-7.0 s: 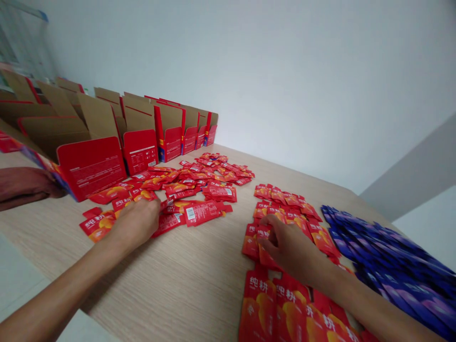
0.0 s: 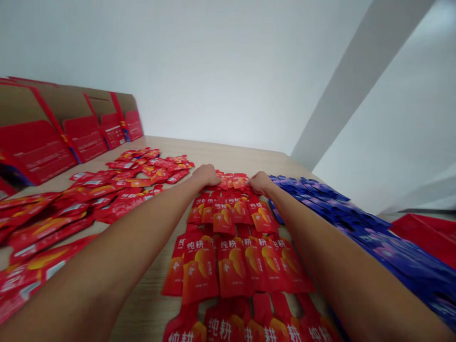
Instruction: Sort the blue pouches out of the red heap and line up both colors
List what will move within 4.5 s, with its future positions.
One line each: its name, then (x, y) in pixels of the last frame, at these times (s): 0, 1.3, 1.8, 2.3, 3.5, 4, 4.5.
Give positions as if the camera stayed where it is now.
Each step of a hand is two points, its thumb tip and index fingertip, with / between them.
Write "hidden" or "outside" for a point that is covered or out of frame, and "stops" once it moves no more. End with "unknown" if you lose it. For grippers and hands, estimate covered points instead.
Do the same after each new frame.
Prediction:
red mango pouch: hidden hidden (152, 170) (263, 222) (282, 260) (281, 269) (293, 282)
red mango pouch: hidden (91, 274) (91, 274) (91, 274) (91, 274) (69, 307) (83, 266)
left hand: (219, 183)/(210, 175) (91, 191)/(104, 187) (66, 191)/(75, 175) (129, 265)/(134, 264) (136, 255)/(153, 230) (84, 319)/(114, 283) (67, 275)/(40, 301)

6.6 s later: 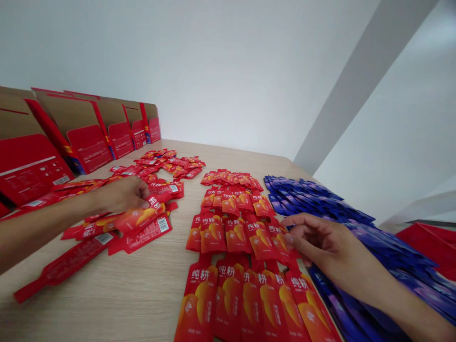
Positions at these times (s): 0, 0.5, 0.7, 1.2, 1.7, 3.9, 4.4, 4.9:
red mango pouch: (139, 217) (198, 192) (201, 196) stops
red mango pouch: (167, 191) (168, 191) (169, 191) (170, 192) (153, 190) (152, 196) (149, 194) (151, 192)
red mango pouch: hidden hidden hidden hidden hidden hidden (183, 183) (254, 189)
left hand: (148, 208)/(141, 203) (202, 182)/(198, 185) (202, 187)/(199, 189) (167, 198)/(167, 190) (169, 179)/(169, 181) (155, 193)/(147, 190) (159, 197)/(148, 188) (158, 190)/(150, 181)
right hand: (280, 233)/(281, 232) (273, 239)/(271, 245) (271, 238)/(271, 245) (260, 238)/(262, 251) (233, 247)/(235, 258) unknown

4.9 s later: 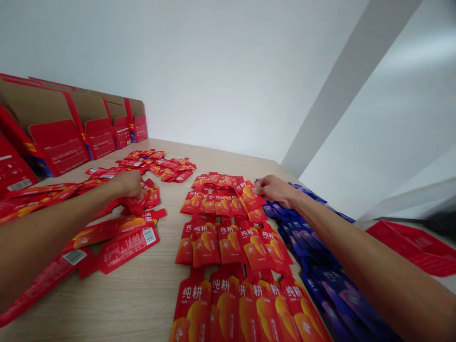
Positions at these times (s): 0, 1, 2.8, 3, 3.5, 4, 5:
red mango pouch: (249, 196) (249, 239) stops
red mango pouch: (128, 247) (128, 247) (128, 247) (128, 247) (124, 253) (233, 305) (244, 337)
red mango pouch: (110, 229) (110, 229) hidden (108, 233) (88, 241) outside outside
left hand: (144, 196)/(135, 186) (211, 265)/(208, 224) unknown
right hand: (242, 191)/(258, 194) (260, 241)/(262, 237) (190, 318)/(186, 293) (135, 273)/(134, 244) (103, 262)/(111, 263) (233, 276)/(247, 270) (247, 286)/(241, 270)

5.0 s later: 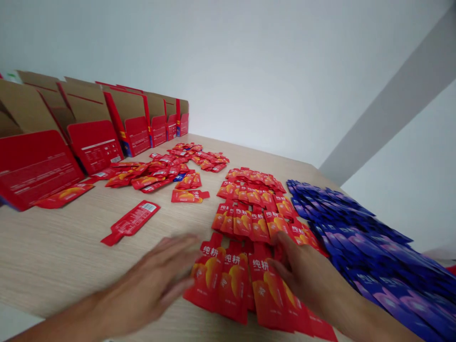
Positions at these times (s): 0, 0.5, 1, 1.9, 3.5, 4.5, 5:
red mango pouch: (135, 219) (143, 210) (167, 230) (223, 275) stops
red mango pouch: (187, 196) (181, 194) (204, 194) (288, 296) (280, 280) stops
red mango pouch: (190, 181) (190, 181) (190, 181) (190, 181) hidden (277, 195) (277, 199)
left hand: (183, 274)/(199, 251) (139, 223)/(143, 210) unknown
right hand: (273, 258)/(269, 247) (180, 205)/(182, 197) (218, 198)/(211, 196) (315, 307)/(278, 289) unknown

